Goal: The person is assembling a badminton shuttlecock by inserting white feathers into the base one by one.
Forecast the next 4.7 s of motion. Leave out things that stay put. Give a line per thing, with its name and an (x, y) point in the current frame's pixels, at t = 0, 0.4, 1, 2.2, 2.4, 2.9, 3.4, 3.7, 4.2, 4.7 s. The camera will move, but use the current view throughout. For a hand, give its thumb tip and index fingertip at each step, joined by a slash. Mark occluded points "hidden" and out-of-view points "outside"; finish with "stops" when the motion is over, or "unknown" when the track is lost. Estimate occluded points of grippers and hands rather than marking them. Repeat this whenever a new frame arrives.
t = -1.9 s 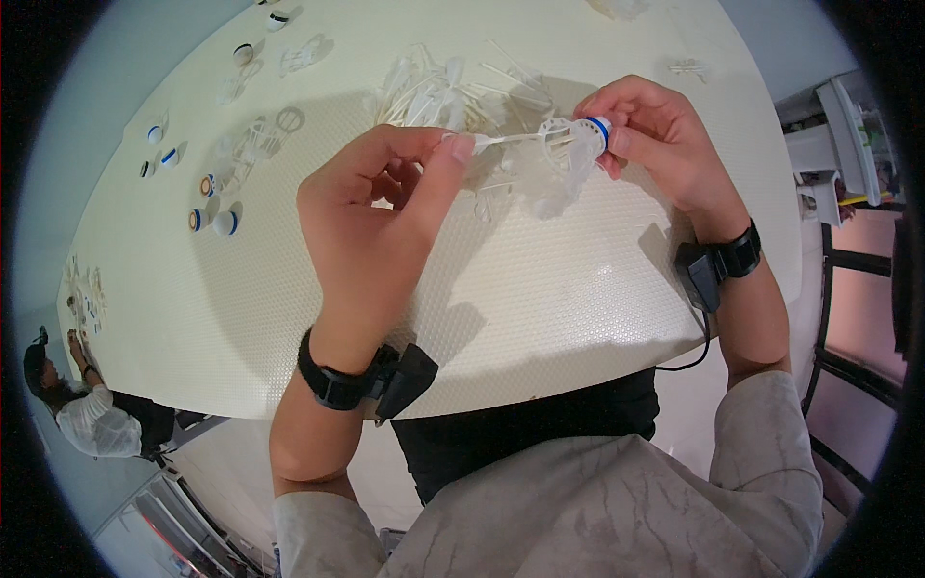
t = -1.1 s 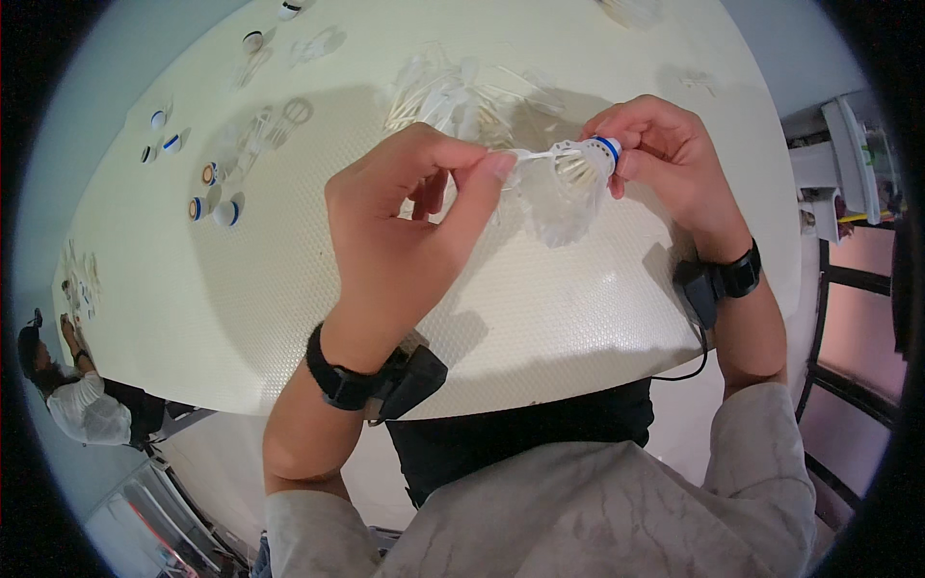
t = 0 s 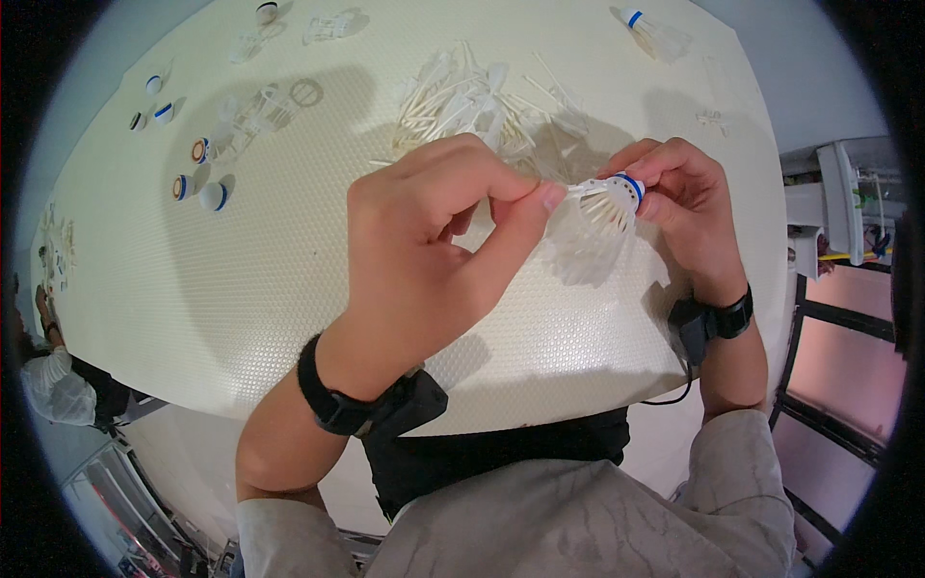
partly assembled shuttlecock with blue band: (607, 208) (609, 208) (606, 206) (571, 231) (571, 233) (567, 224) (573, 222) (572, 230) (571, 211) (676, 82)
white feather: (561, 191) (564, 194) (564, 196) (504, 221) (503, 221) (505, 214) (509, 208) (510, 219) (512, 199) hidden
left hand: (539, 197)/(521, 211) (540, 201)/(519, 218) (543, 204)/(521, 220) (547, 230)/(542, 210) (547, 232)/(542, 209) (548, 222)/(545, 202) (539, 223)/(533, 204) (544, 225)/(540, 208) (539, 208)/(529, 187) (464, 142)/(470, 133)
right hand: (636, 201)/(626, 168) (637, 200)/(630, 172) (636, 202)/(630, 174) (606, 239)/(599, 207) (604, 242)/(598, 209) (599, 235)/(592, 201) (601, 231)/(592, 196) (601, 240)/(592, 206) (601, 222)/(592, 188) (701, 98)/(688, 81)

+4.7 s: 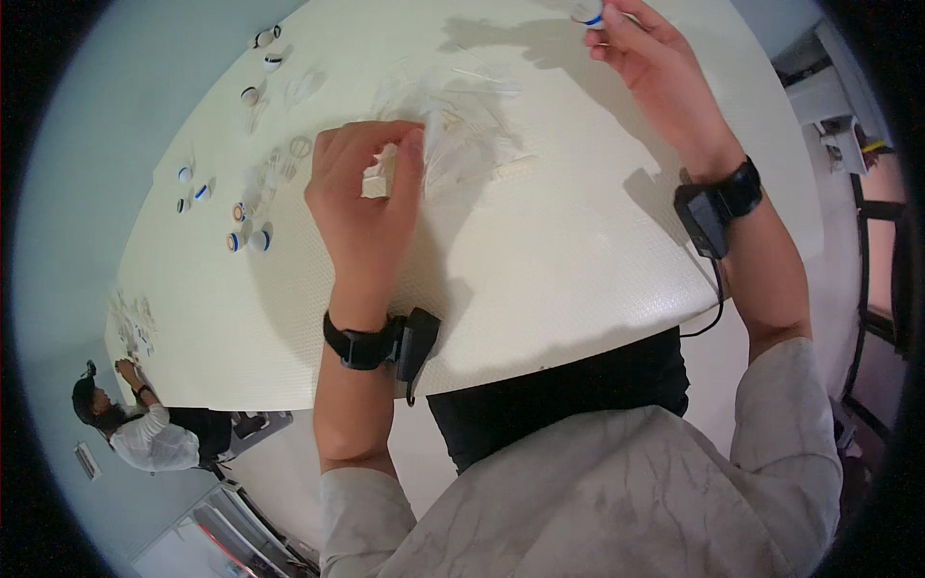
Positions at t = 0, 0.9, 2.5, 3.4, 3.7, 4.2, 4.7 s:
partly assembled shuttlecock with blue band: (581, 9) outside outside outside outside (550, 5) (575, 106)
white feather: hidden hidden hidden hidden hidden outside (366, 96)
left hand: (409, 144)/(411, 136) (454, 98)/(465, 96) (437, 84)/(445, 78) (462, 101)/(469, 94) (450, 89)/(455, 80) (416, 18)/(417, 13) (432, 105)/(418, 100)
right hand: (611, 11)/(593, 2) (581, 6)/(554, 0) (580, 4)/outside (581, 2)/outside (583, 5)/(557, 0) (590, 11)/(551, 10) (576, 75)/(532, 77)

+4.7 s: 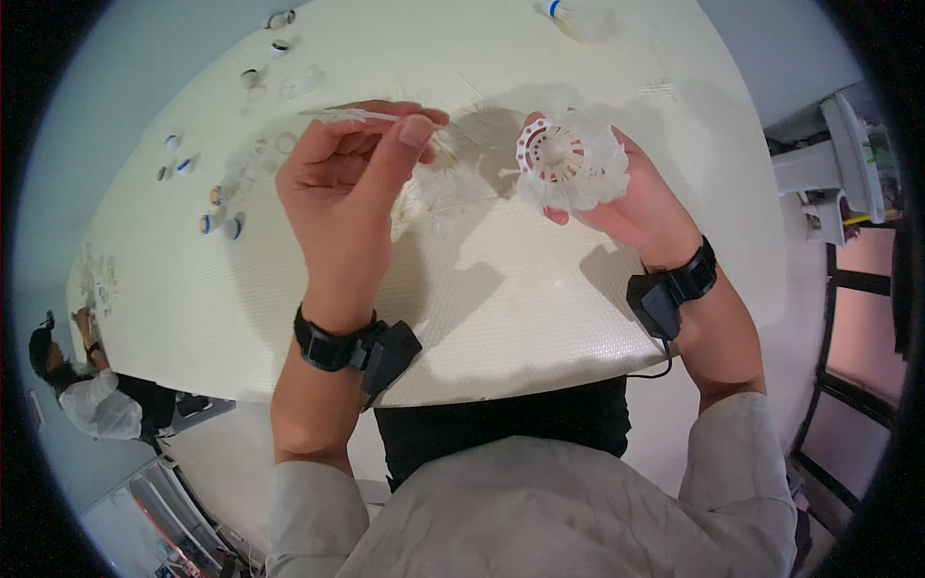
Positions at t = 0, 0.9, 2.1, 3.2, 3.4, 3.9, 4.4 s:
partly assembled shuttlecock with blue band: (561, 156) (540, 163) (551, 157) (540, 156) (533, 157) (537, 148) (538, 149)
white feather: (361, 114) (427, 148) (452, 114) (458, 108) (443, 109) (449, 119) (442, 122)
left hand: (422, 135)/(410, 127) (471, 172)/(453, 145) (480, 148)/(474, 132) (475, 141)/(475, 129) (469, 137)/(469, 123) (463, 134)/(467, 120) (464, 135)/(466, 132)

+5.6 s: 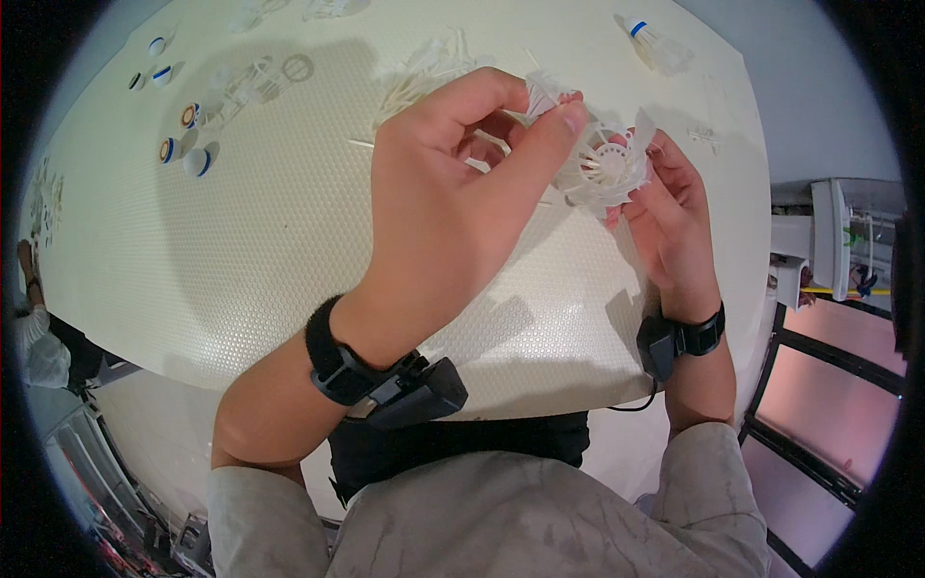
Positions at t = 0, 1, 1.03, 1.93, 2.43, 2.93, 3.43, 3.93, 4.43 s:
partly assembled shuttlecock with blue band: (607, 166) (611, 169) (610, 169) (610, 177) (612, 169) (637, 178) (626, 183) (606, 199) (608, 201)
white feather: (548, 97) (555, 104) (555, 104) (565, 116) (567, 112) (587, 131) (570, 150) (561, 179) (565, 185)
left hand: (560, 126)/(555, 104) (557, 131)/(553, 115) (557, 130)/(553, 114) (570, 141)/(569, 122) (546, 112)/(541, 94) (572, 129)/(564, 125) (587, 174)/(579, 112) (572, 189)/(567, 161) (580, 194)/(568, 174)
right hand: (642, 153)/(610, 136) (640, 158)/(613, 140) (639, 159)/(612, 141) (636, 168)/(613, 146) (641, 163)/(617, 143) (647, 173)/(629, 146) (642, 181)/(625, 155) (630, 196)/(617, 164) (632, 203)/(621, 169)

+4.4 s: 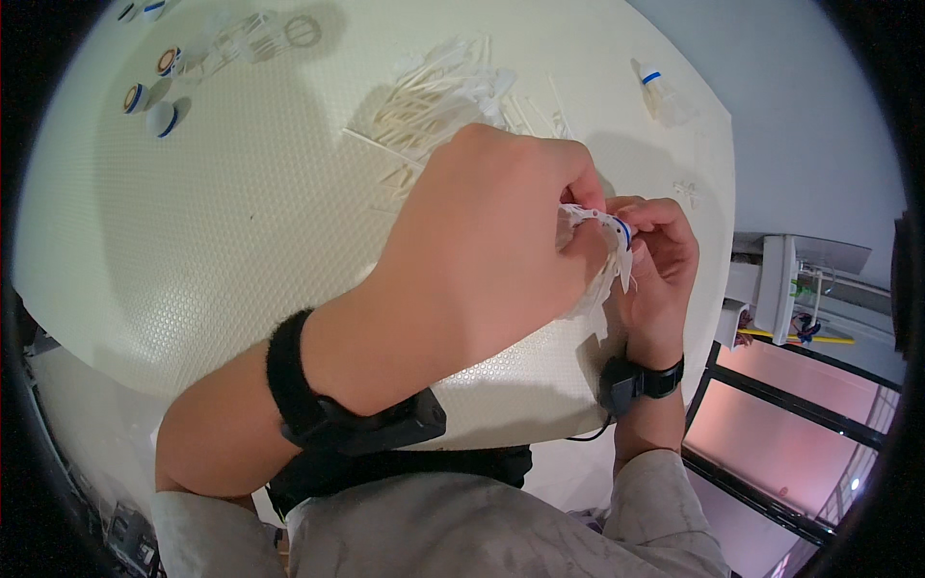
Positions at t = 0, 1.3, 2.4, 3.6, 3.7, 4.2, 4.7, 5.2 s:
partly assembled shuttlecock with blue band: (607, 241) (628, 247) (630, 236) (622, 160) (654, 140) (649, 136) (644, 129) (599, 158)
white feather: hidden hidden hidden hidden hidden hidden (566, 83) (548, 2)
left hand: (585, 230)/(574, 207) (589, 218)/(578, 208) (587, 191)/(578, 190) (535, 137)/(551, 119) (517, 94)/(539, 87) (487, 102)/(499, 104) (531, 67)/(550, 58) (561, 44)/(568, 42)
right hand: (629, 247)/(620, 209) (644, 237)/(632, 215) (644, 228)/(635, 209) (653, 183)/(644, 154) (677, 169)/(665, 143) (677, 171)/(660, 144) (670, 165)/(651, 139) (641, 178)/(605, 150)

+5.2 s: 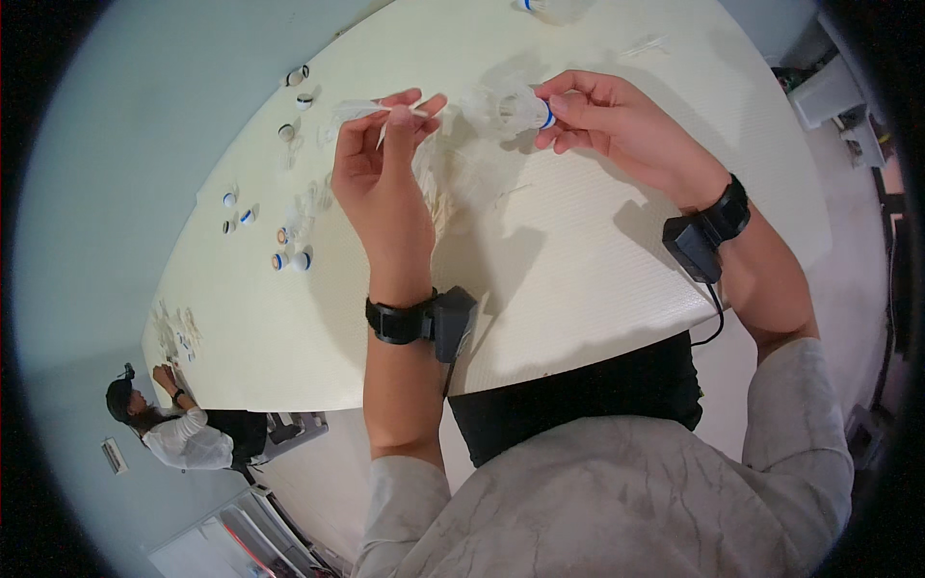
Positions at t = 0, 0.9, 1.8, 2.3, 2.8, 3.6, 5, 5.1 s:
partly assembled shuttlecock with blue band: (523, 111) (532, 145) (545, 140) (566, 135) (566, 138) (538, 161) (535, 81) (536, 80)
white feather: (374, 108) (453, 117) (475, 129) (488, 133) (490, 132) (491, 162) hidden hidden
left hand: (403, 112)/(405, 106) (472, 128)/(465, 124) (462, 132)/(453, 127) (470, 131)/(465, 128) (477, 136)/(469, 136) (500, 172)/(499, 149) (387, 221)/(382, 204) (389, 220)/(386, 206)
right hand: (555, 97)/(531, 98) (563, 124)/(531, 127) (564, 117)/(540, 123) (570, 120)/(554, 120) (576, 124)/(558, 118) (561, 141)/(546, 134) (570, 75)/(557, 70) (570, 74)/(555, 69)

